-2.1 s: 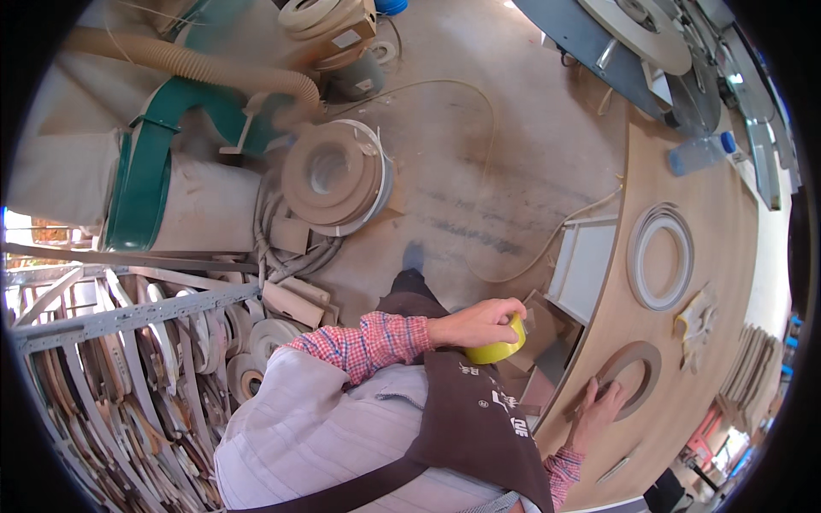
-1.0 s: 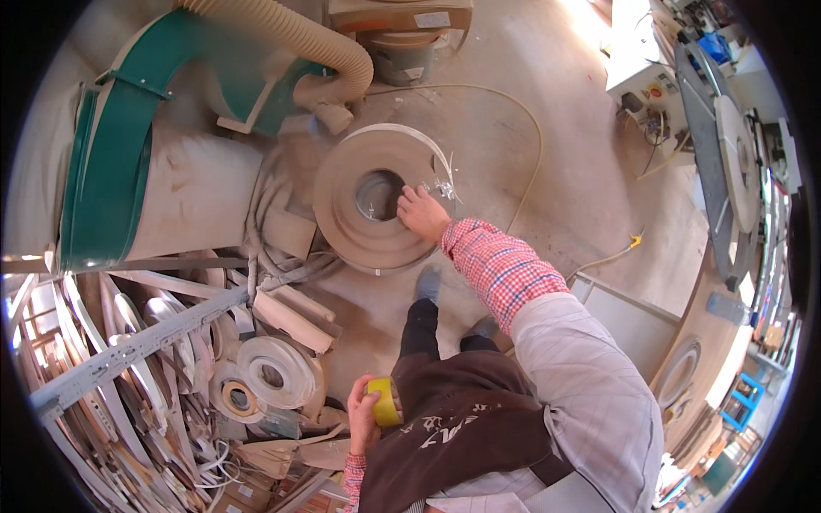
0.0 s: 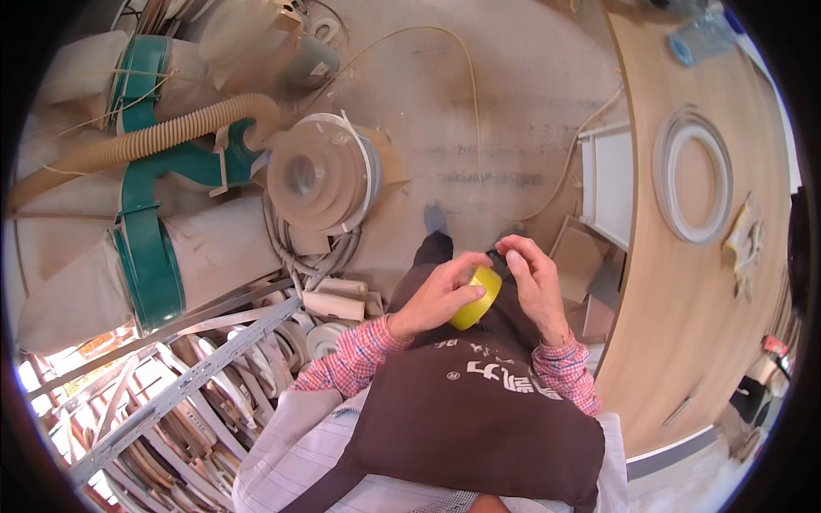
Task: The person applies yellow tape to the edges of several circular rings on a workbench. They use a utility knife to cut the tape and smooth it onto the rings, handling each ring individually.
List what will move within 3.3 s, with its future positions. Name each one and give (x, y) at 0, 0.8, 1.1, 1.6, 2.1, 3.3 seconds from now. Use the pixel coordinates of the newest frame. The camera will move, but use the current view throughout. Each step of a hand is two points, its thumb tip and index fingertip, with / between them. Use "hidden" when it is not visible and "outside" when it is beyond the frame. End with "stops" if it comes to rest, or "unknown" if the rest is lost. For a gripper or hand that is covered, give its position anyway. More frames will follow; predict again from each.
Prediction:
yellow tape roll: (476, 298) (549, 301) (571, 259) (616, 142) (634, 214) (622, 119)
left hand: (481, 290)/(488, 267) (553, 296)/(567, 274) (578, 251)/(591, 232) (627, 128)/(635, 128) (650, 200)/(656, 187) (633, 121)/(634, 99)
right hand: (507, 257)/(502, 244) (607, 278)/(612, 276) (620, 251)/(638, 235) (668, 209)/(678, 206) (675, 209)/(678, 205) (678, 162)/(672, 174)

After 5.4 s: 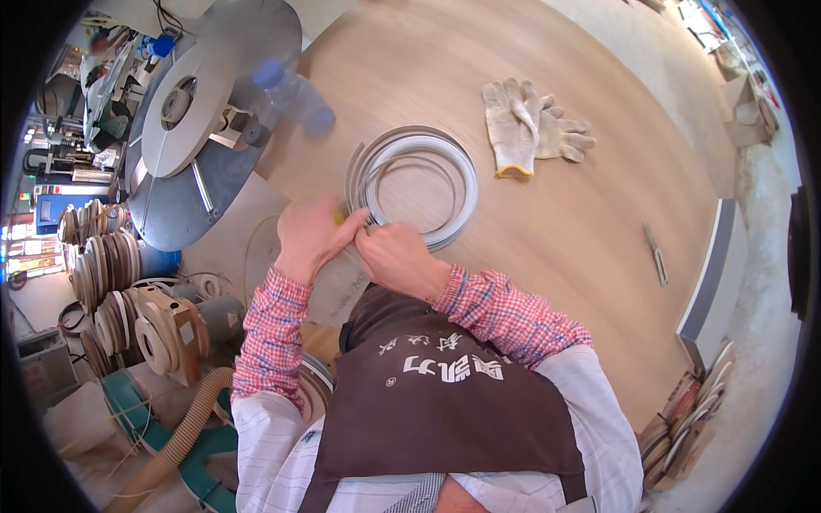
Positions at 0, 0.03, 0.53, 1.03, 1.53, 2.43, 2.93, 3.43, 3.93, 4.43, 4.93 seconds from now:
yellow tape roll: (331, 215) (331, 215) (282, 211) (293, 198) (294, 192) (297, 188) (307, 187) (315, 192) (317, 193) (318, 195) (311, 232)
white edge-banding ring: (414, 189) (414, 189) (412, 194) (418, 189) (424, 187) (422, 192) (430, 192) (431, 192) (429, 189) (429, 190) (426, 183)
metal utility knife: (655, 254) (655, 254) (655, 254) (652, 236) (406, 175) (388, 170) (393, 170) (389, 166) (385, 165) (373, 163) (371, 158)
left hand: (357, 210)/(335, 201) (357, 209)/(337, 201) (343, 201)/(336, 205) (354, 191)/(345, 196) (349, 188)/(341, 192) (357, 183)/(346, 189) (364, 185)/(357, 186) (367, 186)/(363, 189) (368, 186)/(364, 190) (372, 189)/(369, 193) (340, 188)/(337, 200)
right hand: (368, 252)/(367, 243) (368, 251)/(367, 242) (622, 237)/(627, 230) (650, 226)/(645, 226) (420, 190)/(422, 191) (402, 188)/(406, 182) (410, 188)/(417, 188) (410, 187)/(413, 184) (407, 188)/(412, 186) (396, 183)/(403, 187) (390, 163)/(400, 165)

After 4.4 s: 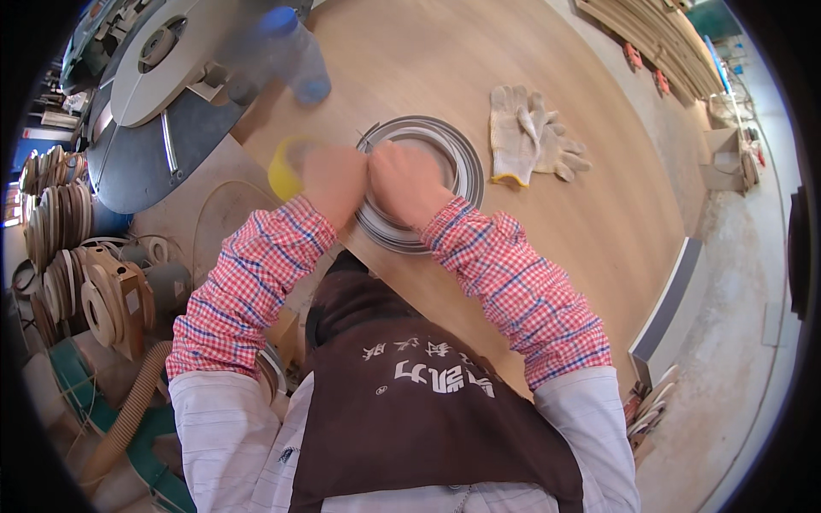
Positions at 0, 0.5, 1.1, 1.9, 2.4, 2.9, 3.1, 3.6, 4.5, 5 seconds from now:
yellow tape roll: (294, 169) (281, 210) (318, 247) (291, 243) (283, 192) (287, 185) (294, 195) (298, 205) (296, 184) (332, 180)
white edge-banding ring: (418, 183) (417, 176) (417, 176) (416, 175) (411, 172) (431, 173) (438, 184) (438, 185) (445, 180) (462, 189)
metal utility knife: (367, 145) (365, 138) (570, 252) (589, 295) stops
white strip with barcode: hidden (315, 205) (330, 244) (294, 238) (287, 189) (291, 183) (295, 195) (300, 204) (299, 183) (336, 179)
left hand: (354, 171)/(349, 175) (322, 165)/(315, 178) (315, 199)/(335, 217) (267, 204)/(298, 210) (264, 150)/(297, 159) (266, 142)/(299, 153) (271, 154)/(303, 164) (276, 165)/(311, 168) (280, 142)/(311, 155) (331, 132)/(353, 155)
right hand: (382, 169)/(387, 174) (379, 147)/(387, 151) (563, 253)/(566, 250) (444, 162)/(448, 145) (387, 212)/(389, 188) (444, 243)/(436, 224) (451, 253)/(443, 232) (426, 264)/(418, 252) (383, 162)/(395, 148) (411, 170)/(435, 139)

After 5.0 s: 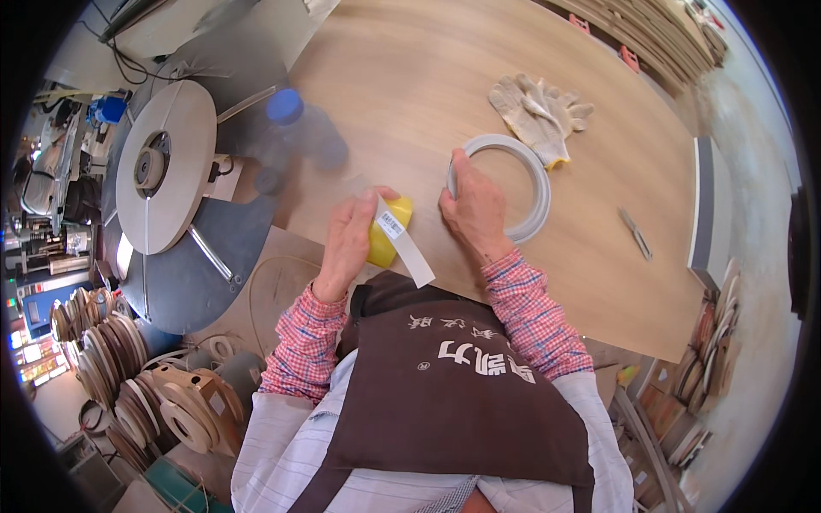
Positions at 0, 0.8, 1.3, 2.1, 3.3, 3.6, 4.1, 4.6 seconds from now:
yellow tape roll: (389, 231) (462, 264) (468, 278) (441, 230) (553, 433) stops
white edge-banding ring: (499, 190) (528, 210) (540, 222) (560, 215) (557, 220) (546, 221) (518, 209) (519, 216)
white strip with barcode: (393, 228) (482, 257) (491, 266) (539, 267) (542, 272) (532, 275) (481, 258) (476, 265)
left hand: (370, 189)/(396, 201) (470, 219)/(483, 236) (488, 225)/(485, 252) (450, 234)/(454, 215) (527, 406)/(529, 348) (481, 229)/(478, 237) (460, 221)/(460, 242) (432, 206)/(435, 222)
right hand: (446, 190)/(456, 155) (503, 230)/(508, 191) (506, 254)/(514, 218) (542, 258)/(539, 213) (544, 265)/(533, 222) (528, 264)/(515, 227) (502, 258)/(493, 230) (501, 264)/(490, 242)

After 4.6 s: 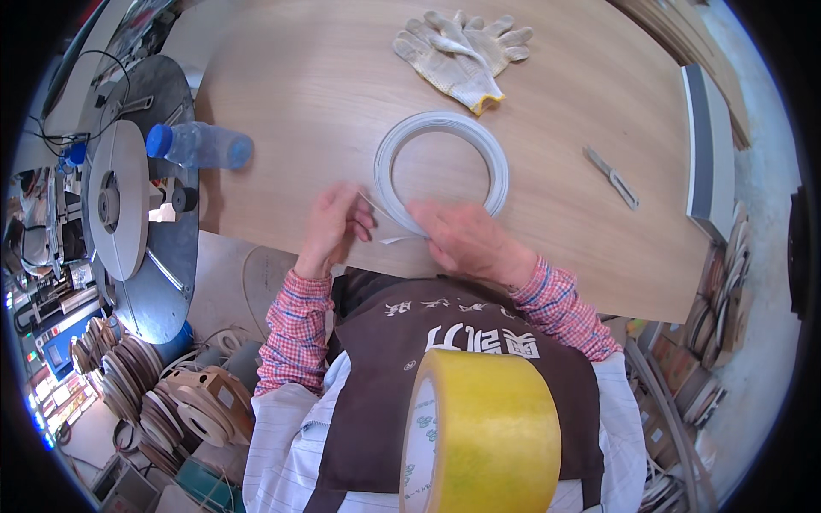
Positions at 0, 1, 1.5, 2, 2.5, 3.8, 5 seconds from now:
white edge-banding ring: (441, 176) (452, 185) (466, 161) (464, 161) (457, 190) (441, 156) (440, 158)
white strip with barcode: (403, 239) (429, 255) (423, 224) (418, 211) hidden (418, 220) (420, 224)
left hand: (351, 180)/(362, 196) (387, 157)/(400, 174) (405, 171)/(417, 177) (399, 176)/(409, 171) (437, 258)/(417, 225) (374, 212)/(374, 194) (386, 205)/(381, 200)
right hand: (434, 234)/(415, 211) (455, 251)/(433, 228) (447, 225)/(439, 192) (444, 220)/(441, 192) (460, 259)/(453, 237) (443, 220)/(437, 200) (442, 219)/(437, 204)

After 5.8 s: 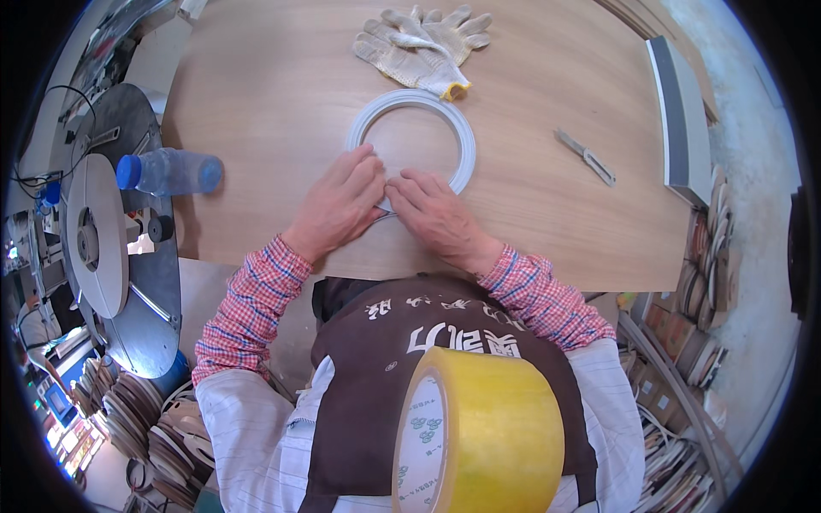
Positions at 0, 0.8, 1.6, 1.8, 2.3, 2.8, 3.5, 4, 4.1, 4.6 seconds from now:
yellow tape roll: (480, 433) (475, 415) (400, 305) (377, 255) (396, 253) (383, 235) (388, 257) (395, 259) stops
white edge-banding ring: (410, 153) (415, 143) (413, 143) (411, 142) (418, 149) (431, 140) (431, 160) stops
left hand: (373, 210)/(381, 180) outside (384, 295)/(388, 295) (378, 237)/(380, 238) (387, 220)/(385, 218) (398, 218)/(399, 221) (394, 226)/(393, 224) (399, 223)/(398, 217) (399, 215)/(398, 210) (399, 198)/(394, 199)
right hand: (403, 213)/(393, 189) (408, 207)/(404, 194) (411, 208)/(405, 188) (407, 204)/(409, 192) (419, 212)/(418, 201) (429, 200)/(418, 182) (430, 220)/(428, 211) (429, 224)/(421, 210) (431, 225)/(423, 210) (435, 222)/(424, 203)

